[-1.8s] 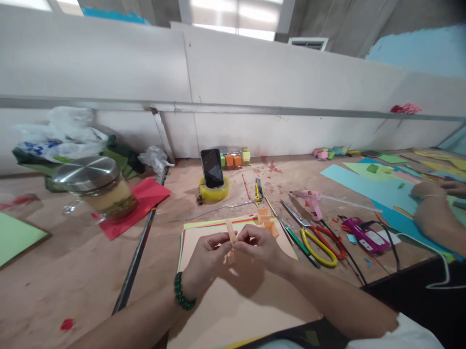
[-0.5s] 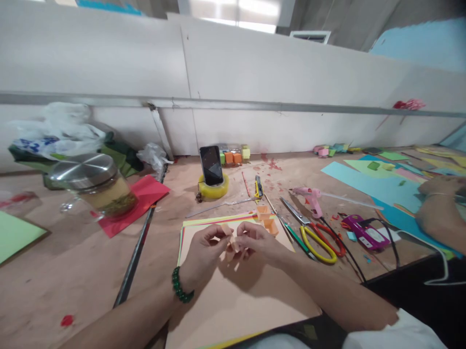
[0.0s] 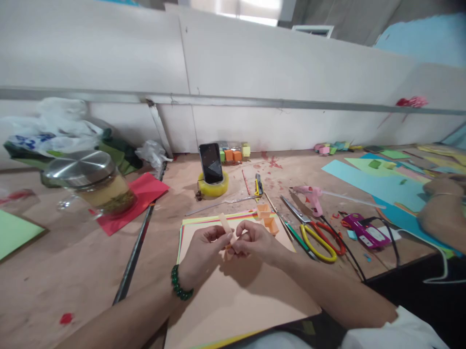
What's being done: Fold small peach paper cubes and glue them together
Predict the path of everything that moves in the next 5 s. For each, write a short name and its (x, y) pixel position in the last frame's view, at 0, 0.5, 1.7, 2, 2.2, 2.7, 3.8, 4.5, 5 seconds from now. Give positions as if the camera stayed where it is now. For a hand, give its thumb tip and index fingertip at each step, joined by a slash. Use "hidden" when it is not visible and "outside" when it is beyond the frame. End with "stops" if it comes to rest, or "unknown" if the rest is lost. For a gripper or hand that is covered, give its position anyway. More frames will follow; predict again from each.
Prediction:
peach paper strip: (229, 231) (228, 233) (222, 232) (231, 242) (216, 226) (228, 234) (231, 235) (235, 239) (233, 243)
left hand: (237, 233)/(235, 240) (236, 232)/(234, 245) (231, 227)/(226, 241) (236, 237)/(227, 253) (222, 221)/(216, 237) (238, 233)/(228, 251) (237, 236)/(235, 247) (241, 239)/(236, 255) (237, 240)/(233, 252)
right hand: (228, 246)/(238, 237) (229, 249)/(237, 236) (233, 246)/(244, 241) (231, 247)/(245, 238) (230, 265)/(241, 254) (237, 248)/(230, 250) (232, 241)/(239, 248) (233, 237)/(239, 237) (242, 245)/(230, 245)

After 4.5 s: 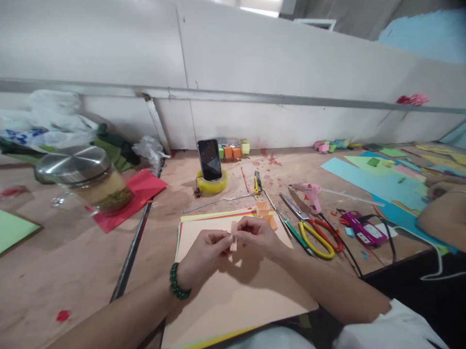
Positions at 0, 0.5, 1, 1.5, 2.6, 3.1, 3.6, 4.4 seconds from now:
left hand: (239, 236)/(235, 252) (236, 237)/(231, 250) (240, 236)/(236, 241) (230, 241)/(231, 212) (233, 231)/(237, 238) (236, 234)/(229, 249) (234, 232)/(235, 244) (237, 236)/(236, 248)
right hand: (232, 234)/(238, 234) (241, 242)/(228, 243) (242, 241)/(232, 242) (232, 236)/(235, 240) (233, 234)/(238, 238) (231, 239)/(240, 244) (236, 232)/(241, 236) (237, 237)/(238, 238)

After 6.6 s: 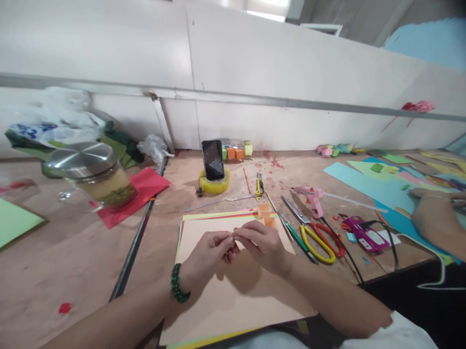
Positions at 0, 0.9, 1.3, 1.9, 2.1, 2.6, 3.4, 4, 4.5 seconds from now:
peach paper strip: (234, 237) (240, 248) (239, 250) (239, 241) (235, 242) stops
left hand: (242, 237)/(237, 253) (245, 253)/(241, 267) (247, 250)/(240, 269) (245, 243)/(241, 261) (244, 239)/(236, 262) (243, 237)/(238, 256) (243, 240)/(238, 258) (242, 240)/(235, 255) (239, 235)/(233, 253)
right hand: (240, 236)/(232, 234) (239, 242)/(245, 258) (240, 244)/(245, 259) (240, 235)/(244, 243) (237, 236)/(237, 240) (242, 237)/(236, 240) (243, 243)/(237, 250) (240, 251)/(232, 249) (244, 235)/(241, 229)

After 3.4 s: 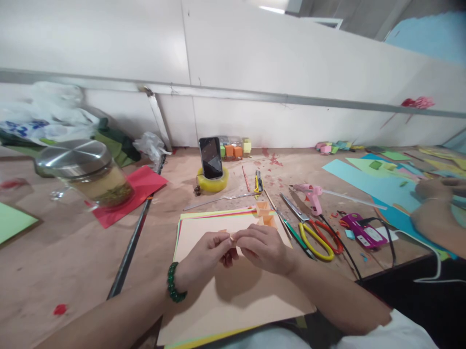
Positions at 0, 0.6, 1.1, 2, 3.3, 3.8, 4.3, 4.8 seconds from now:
left hand: (241, 239)/(236, 257) (240, 239)/(233, 254) (237, 234)/(231, 252) (238, 249)/(234, 262) (239, 238)/(233, 249) (242, 243)/(236, 258) (240, 239)/(239, 251) (241, 237)/(238, 253)
right hand: (241, 242)/(235, 249) (238, 250)/(230, 248) (242, 233)/(239, 228) (233, 239)/(242, 246) (235, 237)/(242, 250) (239, 227)/(249, 235) (236, 236)/(233, 236) (239, 244)/(232, 244)

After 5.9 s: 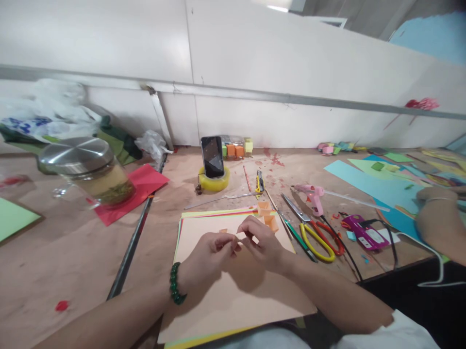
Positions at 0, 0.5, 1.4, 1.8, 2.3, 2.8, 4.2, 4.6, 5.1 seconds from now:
peach paper strip: (240, 238) (242, 247) (244, 257) (252, 293) (257, 281) (259, 287) (260, 295) (258, 290) (251, 284)
left hand: (239, 244)/(239, 258) (235, 249)/(230, 268) (245, 263)/(249, 266) (259, 314)/(256, 310) (264, 298)/(260, 305) (267, 297)/(266, 309) (264, 284)/(254, 314) (260, 296)/(261, 276) (252, 284)/(260, 279)
right hand: (240, 234)/(240, 241) (245, 248)/(239, 249) (262, 262)/(260, 270) (272, 306)/(266, 314) (275, 297)/(269, 295) (275, 295)/(269, 303) (274, 304)/(266, 314) (280, 316)/(263, 316) (264, 298)/(256, 306)

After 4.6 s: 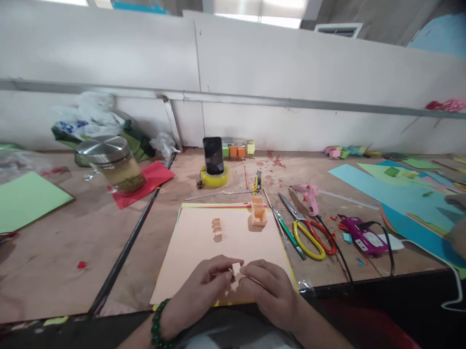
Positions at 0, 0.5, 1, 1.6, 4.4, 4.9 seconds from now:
peach paper strip: (237, 269) (234, 267) (229, 259) stops
zigzag-creased peach paper piece: (217, 228) (217, 228) (217, 228) (222, 227) (238, 198) (239, 199)
light pink hot glue gun: (309, 195) (309, 195) (309, 195) (309, 195) (279, 221) (278, 223)
left hand: (236, 272)/(242, 260) (232, 265)/(242, 262) (202, 224)/(209, 220) (215, 228)/(216, 228) (243, 203)/(243, 196) (244, 205)/(245, 197)
right hand: (249, 288)/(233, 285) (240, 276)/(233, 282) (266, 264)/(257, 265) (276, 256)/(268, 255) (270, 219)/(268, 210) (266, 225)/(265, 226)

